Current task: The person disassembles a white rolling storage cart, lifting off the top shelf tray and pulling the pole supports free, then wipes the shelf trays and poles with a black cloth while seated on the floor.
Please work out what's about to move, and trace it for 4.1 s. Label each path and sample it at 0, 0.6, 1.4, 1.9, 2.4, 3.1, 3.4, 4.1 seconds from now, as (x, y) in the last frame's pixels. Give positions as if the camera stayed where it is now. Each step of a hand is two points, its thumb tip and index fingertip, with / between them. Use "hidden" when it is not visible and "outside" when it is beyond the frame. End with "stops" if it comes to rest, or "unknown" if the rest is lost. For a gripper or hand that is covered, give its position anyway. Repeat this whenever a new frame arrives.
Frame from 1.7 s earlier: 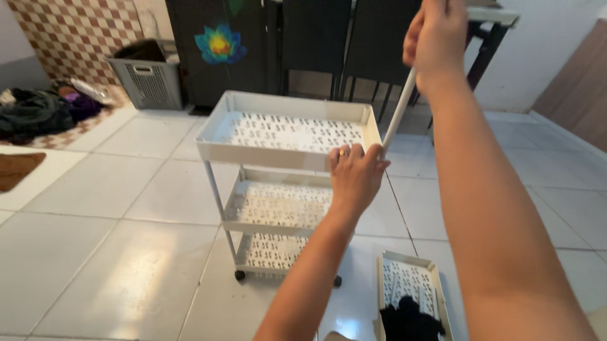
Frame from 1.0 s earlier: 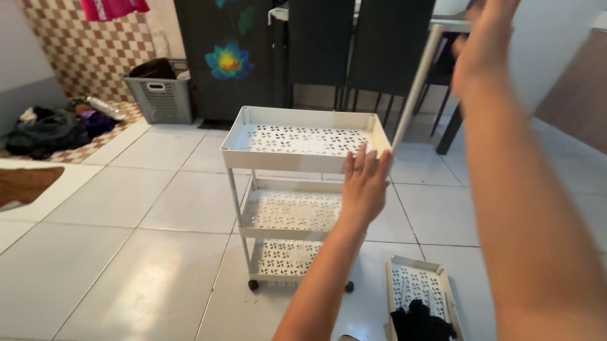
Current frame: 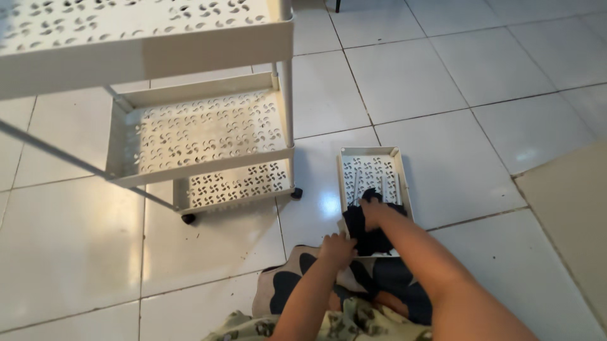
black cloth: (372, 225) (400, 183) (407, 156) outside hidden hidden hidden hidden
white support pole: (357, 186) (361, 195) (373, 187) (404, 72) outside hidden hidden hidden
left hand: (355, 253)/(353, 243) (364, 229)/(355, 221) (380, 189)/(375, 195) (378, 114)/(376, 125) outside/(409, 39) unknown
right hand: (365, 228)/(357, 209) (420, 186)/(421, 186) (427, 148)/(419, 148) (391, 78)/(418, 62) outside unknown

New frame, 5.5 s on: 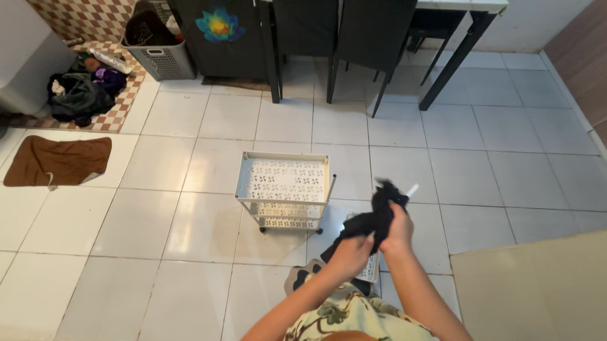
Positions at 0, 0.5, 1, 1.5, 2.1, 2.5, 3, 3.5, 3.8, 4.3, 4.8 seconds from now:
black cloth: (372, 223) (407, 209) (345, 211) (343, 246) (361, 259) (366, 257) (343, 253) (343, 223) (290, 204) (329, 255) (342, 190)
white support pole: (387, 218) (386, 233) (362, 201) (330, 230) (332, 247) (336, 251) (317, 238) (224, 204) (268, 206) (220, 191) (234, 172)
left hand: (370, 239)/(367, 252) (365, 251)/(357, 262) (360, 239)/(361, 244) (337, 225)/(338, 215) (327, 240)/(334, 241) (331, 243)/(338, 243) (309, 229)/(319, 232) (177, 210)/(191, 207) (246, 201)/(253, 200) (185, 188)/(194, 189) (209, 160)/(218, 162)
right hand: (392, 200)/(389, 198) (443, 192)/(436, 185) (359, 208)/(364, 196) (332, 252)/(345, 224) (361, 265)/(358, 248) (361, 267)/(360, 250) (341, 259)/(342, 242) (343, 220)/(349, 213) (291, 225)/(288, 201) (347, 268)/(309, 259) (333, 203)/(334, 194)

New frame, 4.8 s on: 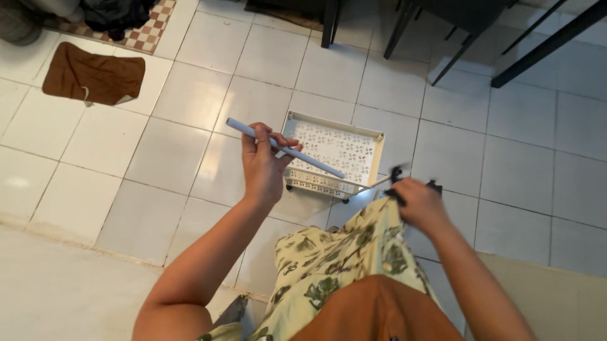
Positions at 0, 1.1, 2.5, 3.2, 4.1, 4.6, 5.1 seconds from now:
black cloth: (406, 189) (406, 187) (388, 182) (384, 181) (385, 188) (397, 202) (504, 279)
white support pole: (285, 149) (345, 174) (255, 164) (270, 163) (263, 164) (253, 174) (248, 178)
left hand: (258, 129)/(267, 132) (331, 168)/(338, 166) (243, 150)/(243, 149) (272, 155)/(269, 157) (285, 115)/(250, 91) (288, 135)/(257, 114) (394, 251)/(402, 242)
right hand: (391, 201)/(394, 191) (410, 203)/(417, 196) (395, 205)/(398, 186) (395, 200)/(398, 185) (397, 206)/(399, 189) (406, 217)/(420, 193) (496, 289)/(521, 286)

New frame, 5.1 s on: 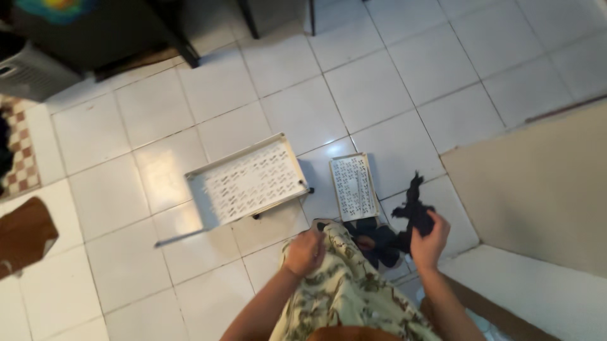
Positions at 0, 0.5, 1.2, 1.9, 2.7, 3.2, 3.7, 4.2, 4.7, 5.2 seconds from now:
white rolling storage cart: (249, 184) (249, 184) (249, 184) (249, 184) (226, 210) (208, 230) (216, 227) (210, 277) stops
white perforated shelf tray: (354, 188) (354, 188) (353, 183) (397, 184) (391, 171) (332, 170) (323, 180) (314, 187) (311, 201) (276, 209)
black cloth: (415, 213) (395, 227) (379, 250) (380, 290) (369, 282) (348, 277) (333, 290) (326, 300) (319, 297) (300, 282)
white support pole: (303, 187) (303, 187) (303, 187) (303, 187) (267, 238) (180, 303) (208, 278) (210, 314) stops
white support pole: hidden hidden (373, 192) (368, 213) (349, 211) (299, 219) (291, 225) (279, 225) (281, 222) (269, 257)
white support pole: hidden hidden (367, 192) (366, 234) (331, 245) (278, 254) (268, 261) (259, 266) (260, 260) (226, 247)
left hand: (319, 246)/(320, 235) (348, 210)/(342, 211) (345, 212)/(344, 208) (348, 259)/(337, 252) (266, 240)/(269, 250) (163, 300)/(178, 294) (207, 264)/(195, 271) (288, 272)/(269, 257) (293, 243)/(283, 237) (276, 258)/(265, 259)
right hand: (415, 225)/(429, 212) (390, 235)/(398, 235) (381, 252)/(385, 247) (411, 276)/(407, 267) (398, 261)/(397, 249) (359, 251)/(355, 245) (351, 260)/(345, 253) (345, 273)/(341, 262) (337, 270)/(334, 260) (307, 254)/(303, 251)

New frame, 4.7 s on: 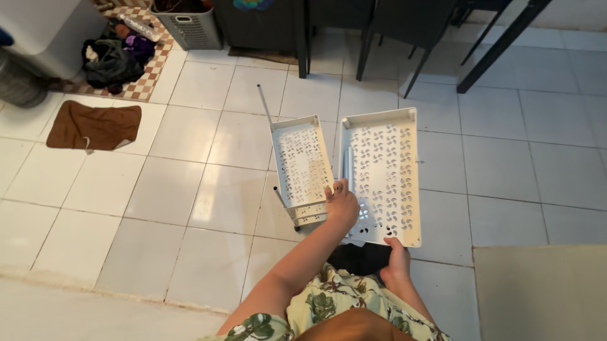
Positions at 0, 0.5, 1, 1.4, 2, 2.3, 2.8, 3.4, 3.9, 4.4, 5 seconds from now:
white perforated shelf tray: (381, 178) (344, 176) (324, 175) (320, 173) (308, 164) stops
black cloth: (360, 259) (341, 248) (329, 239) (334, 240) (414, 141) (404, 162) (485, 133) (376, 145) (327, 187) (404, 171) (343, 181)
white support pole: (350, 185) (335, 202) (302, 202) (311, 184) (383, 170) (421, 163) (407, 162) (377, 142) (305, 175) (244, 167) (329, 169)
white support pole: (345, 180) (311, 175) (297, 183) (292, 177) (287, 184) stops
left hand: (354, 205)/(346, 199) (342, 203)/(330, 204) (303, 211)/(304, 213) (303, 195)/(308, 198) (381, 169)/(383, 167) (401, 192)/(395, 189) (383, 198)/(380, 199) (360, 173)/(359, 165) (280, 155)/(300, 171) (162, 189)/(186, 185) (325, 164)/(319, 186)
right hand: (387, 238)/(385, 233) (359, 224)/(353, 223) (341, 211)/(338, 211) (337, 213)/(335, 214) (405, 168)/(422, 140) (423, 151)/(456, 136) (522, 120)/(515, 111) (367, 157)/(371, 138) (330, 201)/(325, 182) (398, 171)/(408, 155) (335, 188)/(345, 177)

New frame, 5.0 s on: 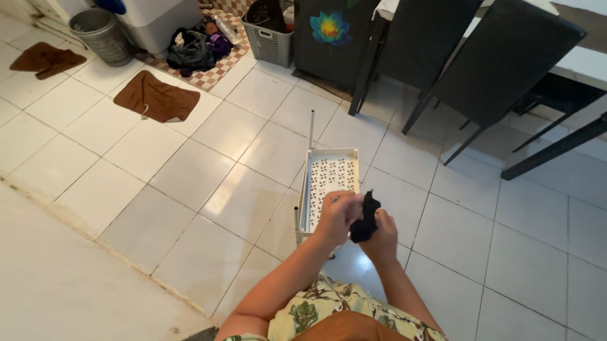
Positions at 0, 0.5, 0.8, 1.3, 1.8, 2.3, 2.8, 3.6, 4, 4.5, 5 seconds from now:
black cloth: (365, 219) (424, 248) (431, 233) (405, 214) (441, 216) (380, 217) (364, 223) (417, 223) (361, 223) (330, 233) (348, 225)
white support pole: (358, 202) (313, 179) (338, 197) (389, 210) (354, 215) (374, 199) (343, 188) (367, 208) (337, 209) (300, 210) (302, 183)
left hand: (357, 195)/(344, 213) (268, 168)/(271, 175) (335, 180)/(336, 168) (377, 220)/(395, 205) (361, 203)/(361, 192) (375, 206)/(376, 197) (339, 178)/(335, 171) (353, 194)/(357, 188) (329, 205)/(329, 202) (309, 219)/(304, 203) (313, 191)/(315, 187)
right hand: (355, 222)/(368, 216) (413, 241)/(440, 238) (426, 234)/(455, 223) (387, 220)/(406, 205) (450, 220)/(466, 201) (370, 226)/(386, 201) (359, 238)/(371, 213) (409, 228)/(428, 215) (361, 236)/(365, 216) (327, 239)/(328, 220) (351, 230)/(356, 214)

